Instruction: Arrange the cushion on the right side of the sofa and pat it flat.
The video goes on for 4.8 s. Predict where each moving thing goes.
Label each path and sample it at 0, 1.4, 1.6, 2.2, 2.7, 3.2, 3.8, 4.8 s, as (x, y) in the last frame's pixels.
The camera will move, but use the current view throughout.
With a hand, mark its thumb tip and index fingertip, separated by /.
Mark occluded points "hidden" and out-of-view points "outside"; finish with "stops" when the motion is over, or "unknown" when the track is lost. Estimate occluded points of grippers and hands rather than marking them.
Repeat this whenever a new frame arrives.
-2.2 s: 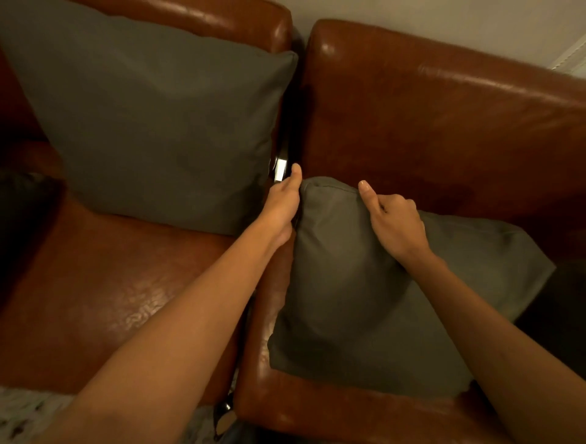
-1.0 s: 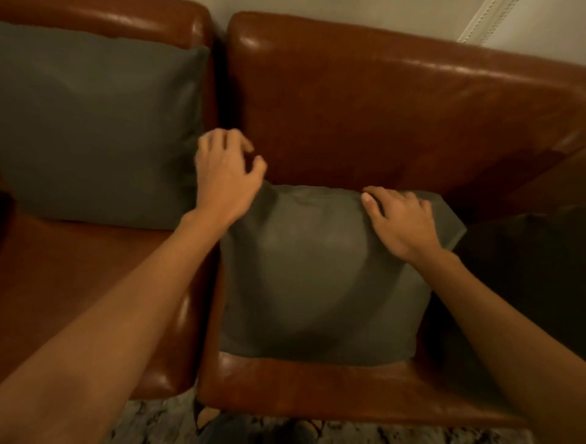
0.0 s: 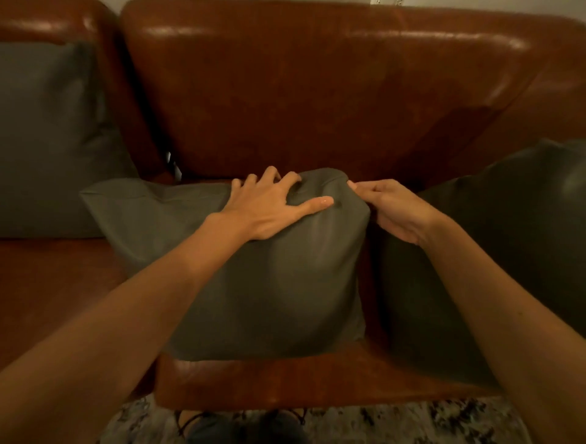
gray square cushion: (255, 261) (246, 271) (245, 271) (260, 255) (268, 240) (251, 228) (240, 218) (253, 222)
left hand: (327, 202)/(300, 176) (336, 201)/(334, 169) (339, 197)/(328, 160) (294, 168)/(273, 161) (241, 247)/(234, 214) (323, 329)/(339, 265) (322, 275)/(322, 222) (336, 292)/(348, 223)
right hand: (347, 185)/(331, 194) (386, 189)/(376, 185) (372, 183)/(357, 180) (378, 168)/(374, 168) (358, 259)/(361, 256) (361, 272)/(350, 281) (349, 276)/(356, 280) (365, 314)/(364, 317)

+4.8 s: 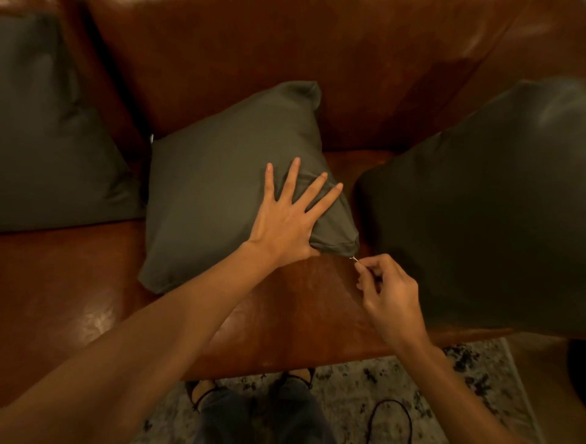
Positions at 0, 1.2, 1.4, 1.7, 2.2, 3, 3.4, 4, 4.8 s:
gray square cushion: (243, 188) (250, 203) (246, 203) (245, 202) (244, 204) (251, 203) (250, 201) (251, 196) (258, 195)
left hand: (330, 249)/(336, 181) (161, 294)/(164, 290) (159, 293)/(162, 294) (169, 290)/(177, 289) (172, 298)/(174, 290) (132, 256)/(125, 242) (236, 220)/(229, 191) (228, 177)/(210, 158) (208, 150)/(173, 150)
right hand: (358, 266)/(357, 268) (182, 308)/(153, 270) (204, 293)/(180, 265) (199, 282)/(181, 261) (180, 278)/(181, 263) (275, 191)/(285, 165) (275, 191)/(281, 164) (264, 175)/(269, 151) (295, 135)/(313, 127)

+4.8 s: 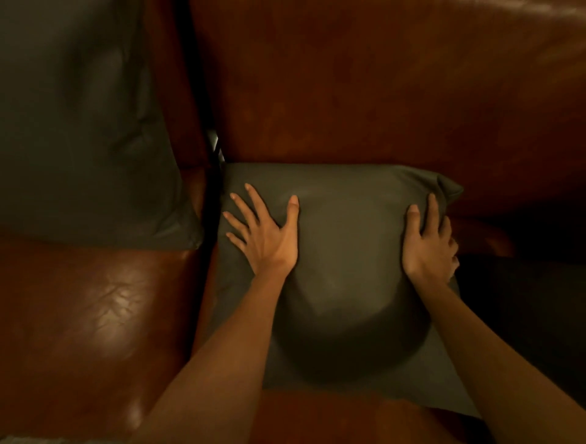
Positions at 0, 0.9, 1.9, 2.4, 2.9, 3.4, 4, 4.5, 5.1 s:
gray square cushion: (343, 275) (350, 305) (407, 220) (400, 180) (390, 177) (390, 180) (393, 178) (393, 179) (393, 191)
left hand: (292, 200)/(246, 186) (234, 214)/(229, 218) (250, 83)/(201, 51) (395, 184)/(409, 120) (388, 171)/(396, 111) (319, 142)/(297, 60) (309, 137)/(279, 74) (352, 173)/(338, 115) (290, 192)/(220, 180)
right hand: (414, 207)/(435, 195) (452, 243)/(470, 251) (548, 147)/outside (415, 167)/(449, 108) (403, 156)/(424, 103) (468, 160)/(498, 102) (487, 155)/(514, 113) (478, 178)/(523, 136) (503, 215)/(543, 206)

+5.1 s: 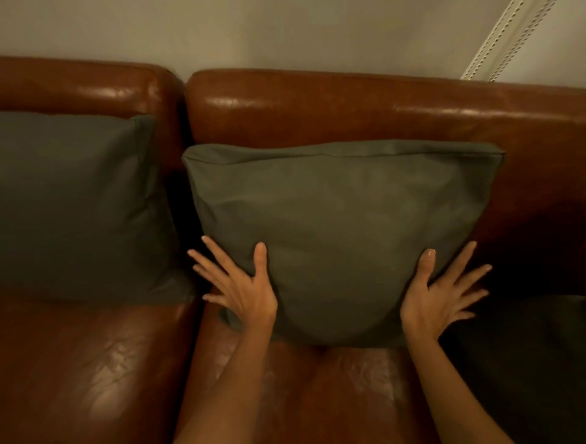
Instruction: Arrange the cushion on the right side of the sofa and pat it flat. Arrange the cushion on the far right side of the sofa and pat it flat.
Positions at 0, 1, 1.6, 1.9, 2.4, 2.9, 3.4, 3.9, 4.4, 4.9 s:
gray square cushion: (337, 238) (332, 244) (327, 248) stops
gray square cushion: (522, 366) (522, 366) (522, 366) (522, 366) outside outside outside outside outside outside
left hand: (258, 243)/(206, 237) (247, 260)/(216, 233) (325, 264)/(322, 234) outside outside outside outside outside outside outside
right hand: (432, 252)/(471, 244) (427, 285)/(437, 272) (528, 338)/(520, 321) outside outside unknown

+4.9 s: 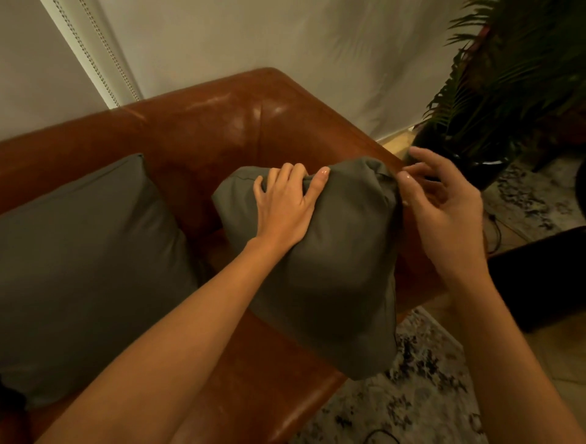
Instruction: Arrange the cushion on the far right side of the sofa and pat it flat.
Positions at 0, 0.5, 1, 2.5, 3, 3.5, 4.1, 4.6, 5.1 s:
gray square cushion: (316, 261) (313, 263) (305, 267) (372, 310) (376, 305) (367, 299) (360, 280) (354, 267) (370, 301)
left hand: (319, 169)/(307, 189) (303, 170)/(296, 192) (289, 174)/(284, 194) (293, 216)/(290, 216) (299, 206)/(300, 197) (324, 193)/(314, 188) (249, 204)/(248, 215) (323, 216)/(307, 187) (301, 226)/(303, 226)
right hand: (399, 174)/(403, 150) (391, 164)/(378, 162) (371, 165)/(365, 156) (293, 217)/(304, 205) (343, 196)/(338, 185) (324, 235)/(352, 195) (347, 230)/(365, 204) (438, 263)/(448, 225) (288, 204)/(294, 183)

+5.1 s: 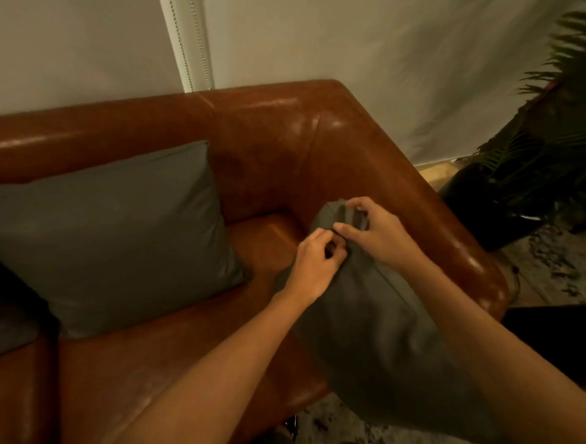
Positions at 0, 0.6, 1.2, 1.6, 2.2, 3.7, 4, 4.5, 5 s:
gray square cushion: (380, 325) (364, 290) (341, 252) (343, 255) (357, 278) (357, 273) (358, 273) (373, 259) (340, 263)
left hand: (340, 244)/(341, 244) (323, 192)/(322, 183) (390, 256)/(392, 235) (390, 254)/(395, 237) (425, 356)/(426, 317) (370, 209)/(328, 158) (365, 212)/(332, 158) (275, 197)/(262, 199) (340, 235)/(315, 215)
right hand: (334, 223)/(343, 204) (358, 179)/(370, 162) (415, 290)/(427, 275) (423, 295)/(417, 283) (402, 184)/(391, 182) (330, 149)/(340, 147) (352, 141)/(365, 137) (424, 159)/(425, 155) (421, 325)/(440, 304)

